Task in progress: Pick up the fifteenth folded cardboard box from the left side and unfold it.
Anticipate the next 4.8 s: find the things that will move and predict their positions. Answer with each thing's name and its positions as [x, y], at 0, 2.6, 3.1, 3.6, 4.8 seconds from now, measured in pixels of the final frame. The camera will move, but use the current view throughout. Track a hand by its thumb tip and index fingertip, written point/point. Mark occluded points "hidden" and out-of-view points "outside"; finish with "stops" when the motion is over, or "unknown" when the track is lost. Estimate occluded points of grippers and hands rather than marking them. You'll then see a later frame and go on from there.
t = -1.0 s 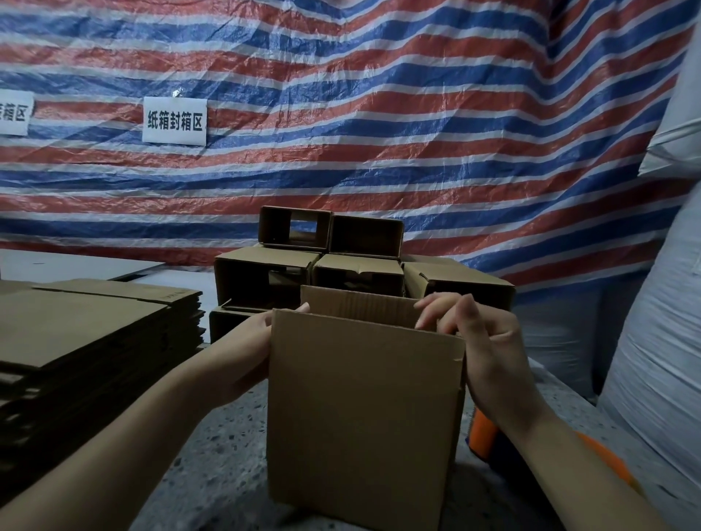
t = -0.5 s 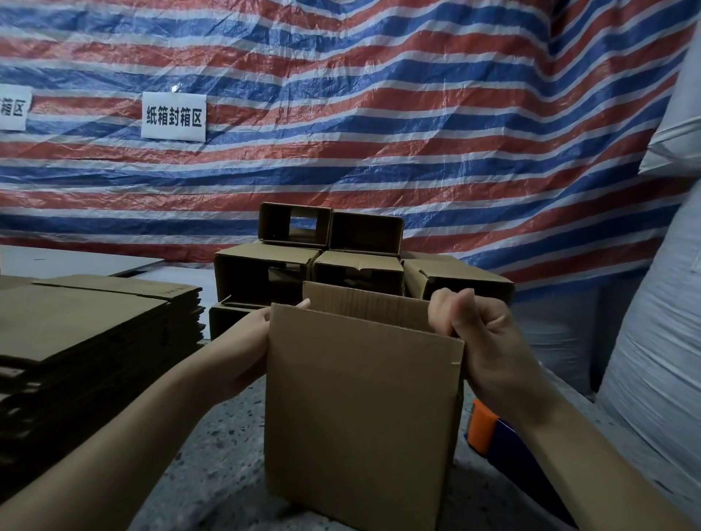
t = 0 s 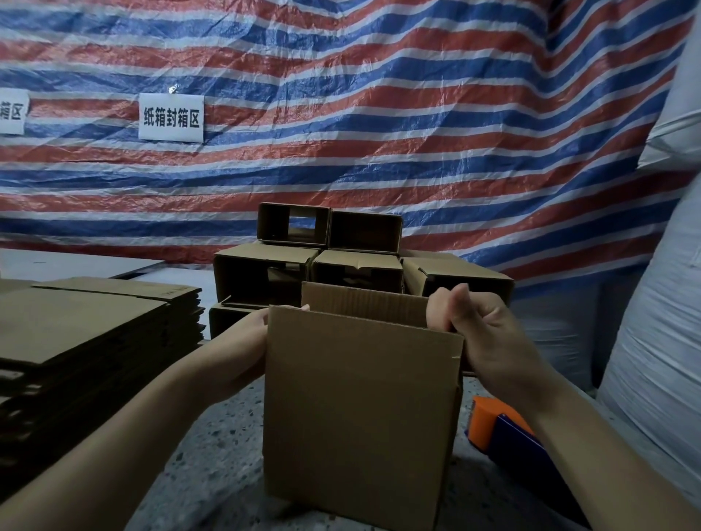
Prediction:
brown cardboard box: [361, 403] [344, 411] [345, 413] [348, 410] [373, 394]
right hand: [465, 277]/[440, 342] [436, 340]/[422, 346] [433, 340]/[429, 351] [400, 329]/[404, 357] [433, 305]/[411, 300]

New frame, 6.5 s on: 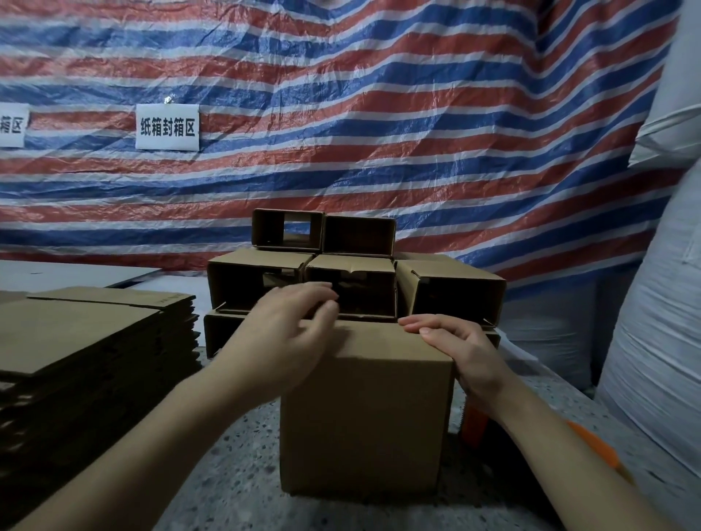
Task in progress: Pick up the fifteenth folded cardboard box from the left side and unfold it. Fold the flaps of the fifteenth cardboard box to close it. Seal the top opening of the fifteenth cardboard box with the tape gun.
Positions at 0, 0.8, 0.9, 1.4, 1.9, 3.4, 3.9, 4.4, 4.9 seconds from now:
brown cardboard box: [365, 405] [364, 408] [363, 407] [363, 411] [359, 408] [349, 400] stops
orange and blue tape gun: [528, 451] [528, 451] [528, 451] [538, 470] [502, 252] [359, 272] [359, 274] [407, 274] [396, 263]
left hand: [339, 307]/[347, 288] [402, 361]/[385, 329] [403, 362]/[390, 314] [403, 361]/[383, 340] [403, 361]/[379, 337] [319, 270]/[325, 283] [313, 267]/[320, 280] [316, 290]/[320, 303] [294, 289]/[305, 296]
right hand: [420, 328]/[399, 327] [483, 343]/[500, 361] [488, 380]/[524, 396] [492, 444]/[526, 450] [510, 221]/[502, 257] [370, 237]/[384, 273] [368, 237]/[381, 271] [388, 261]/[396, 281] [396, 228]/[407, 249]

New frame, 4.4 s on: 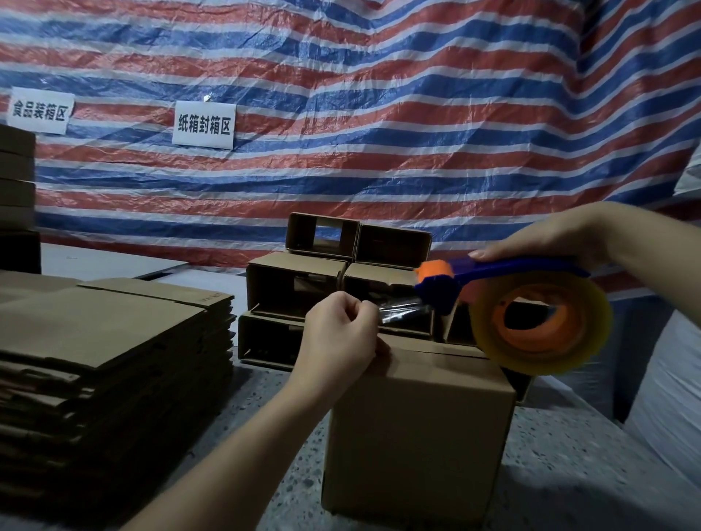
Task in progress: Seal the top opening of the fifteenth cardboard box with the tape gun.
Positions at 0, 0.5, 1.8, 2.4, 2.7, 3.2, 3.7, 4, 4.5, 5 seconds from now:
brown cardboard box: [416, 429] [416, 429] [416, 429] [416, 429] [416, 429] [416, 429] [423, 427] [424, 427] [431, 430] [447, 433]
orange and blue tape gun: [520, 309] [500, 296] [477, 308] [462, 314] [463, 315] [461, 316] [462, 315] [477, 314] [529, 325] [534, 325]
left hand: [370, 304]/[373, 318] [348, 301]/[357, 310] [336, 328]/[324, 345] [330, 351]/[309, 372] [345, 366]/[338, 400] [342, 379]/[331, 418] [358, 333]/[365, 318] [357, 334]/[360, 317] [348, 334]/[359, 314] [445, 380]/[406, 334]
right hand: [442, 280]/[449, 301] [456, 247]/[462, 269] [420, 284]/[443, 297] [402, 297]/[431, 311] [403, 294]/[428, 307] [401, 294]/[423, 306] [402, 294]/[429, 309] [418, 294]/[446, 305] [461, 314]/[490, 320] [463, 308]/[493, 314]

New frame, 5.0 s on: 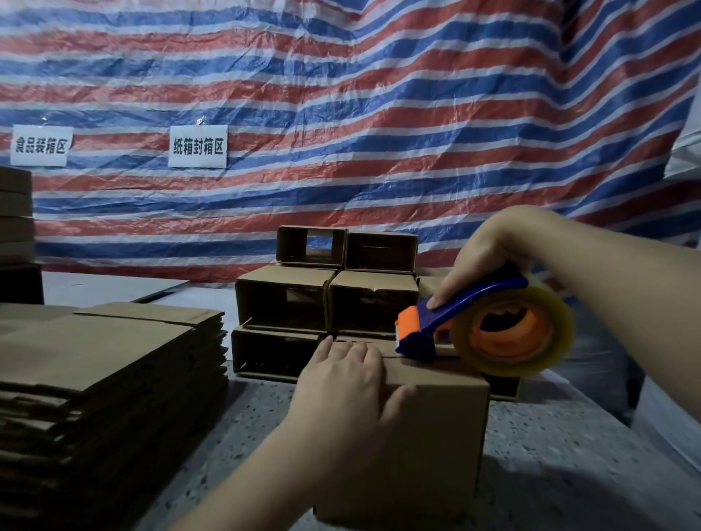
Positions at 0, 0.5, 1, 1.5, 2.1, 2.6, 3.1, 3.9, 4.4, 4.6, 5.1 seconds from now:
brown cardboard box: [401, 434] [394, 434] [394, 432] [393, 433] [391, 428] [389, 430] [390, 437] [384, 435] [388, 436] [384, 434] [392, 436]
orange and blue tape gun: [493, 324] [534, 342] [538, 343] [574, 357] [632, 356] [593, 421] [576, 471] [611, 496] stops
left hand: [415, 383]/[382, 340] [402, 386]/[381, 341] [459, 406]/[426, 352] [462, 408]/[435, 327] [496, 398]/[460, 340] [496, 398]/[472, 349] [507, 424]/[484, 357] [502, 423]/[484, 352] [507, 432]/[481, 364] [501, 432]/[478, 356] [328, 337]/[312, 310]
right hand: [431, 312]/[466, 314] [473, 321]/[506, 330] [477, 318]/[508, 329] [511, 338]/[534, 347] [565, 330]/[570, 342] [531, 423]/[545, 394] [507, 457]/[547, 469] [473, 376]/[443, 395] [484, 351]/[464, 376] [469, 377]/[444, 402] [496, 389]/[482, 360]

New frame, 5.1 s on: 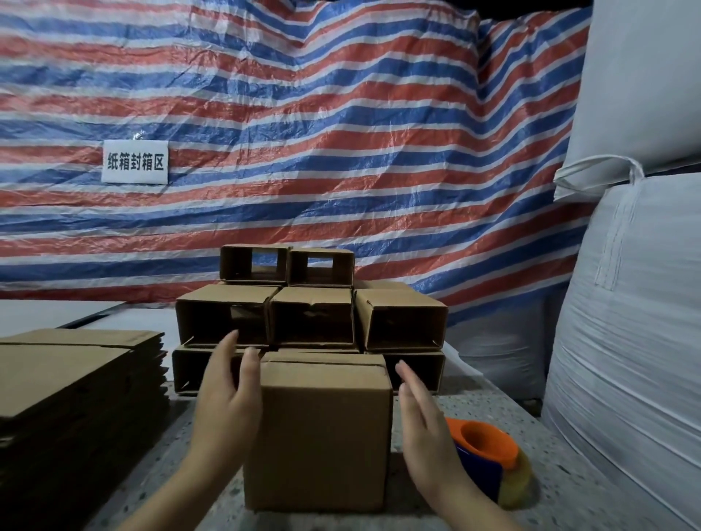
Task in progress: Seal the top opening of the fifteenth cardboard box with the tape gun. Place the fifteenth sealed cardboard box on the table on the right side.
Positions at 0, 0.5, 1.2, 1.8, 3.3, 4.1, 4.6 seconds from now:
brown cardboard box: [318, 429] [318, 430] [386, 289] [408, 243] [384, 272] stops
brown cardboard box marked KK: [42, 366] [42, 366] [42, 366] [42, 366] [42, 366] [42, 366] [23, 368]
left hand: [256, 347]/[245, 324] [267, 413]/[262, 394] [331, 292]/[327, 276] [382, 227]/[376, 240] [339, 261]/[320, 309] [123, 366]/[108, 343] [68, 389]/[47, 395]
right hand: [399, 380]/[394, 358] [381, 401]/[366, 417] [454, 280]/[432, 293] [440, 226]/[440, 239] [379, 246]/[371, 270] [281, 318]/[265, 361] [274, 343]/[263, 382]

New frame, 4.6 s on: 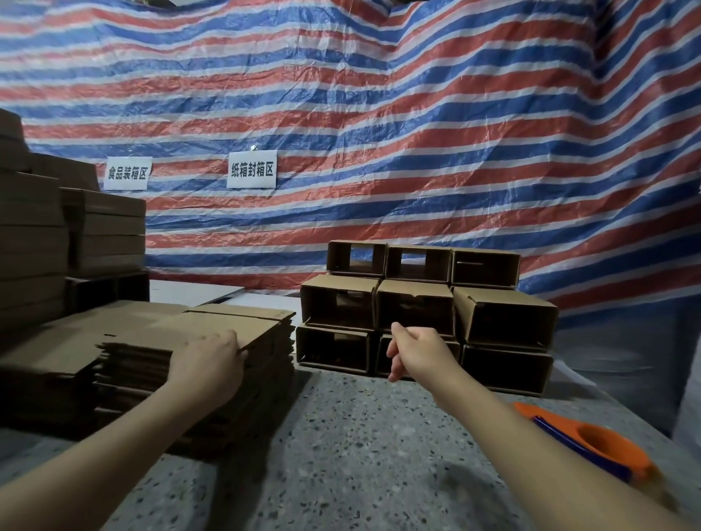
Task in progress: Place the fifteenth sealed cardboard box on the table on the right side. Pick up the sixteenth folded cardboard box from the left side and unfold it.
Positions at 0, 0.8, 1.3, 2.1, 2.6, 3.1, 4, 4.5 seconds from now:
brown cardboard box marked KK: [202, 328] [389, 315] [441, 377] [434, 397] [432, 398] [432, 395] [430, 403] hidden
left hand: [249, 343]/[235, 346] [348, 215]/[341, 249] [378, 282]/[385, 302] [388, 303]/[376, 316] [388, 307]/[377, 315] [386, 302]/[406, 317] [387, 313]/[399, 332] unknown
right hand: [396, 324]/[388, 356] [486, 234]/[474, 255] [515, 293]/[505, 306] [499, 315]/[485, 328] [503, 315]/[494, 334] [517, 300]/[471, 309] [498, 330]/[472, 349] unknown

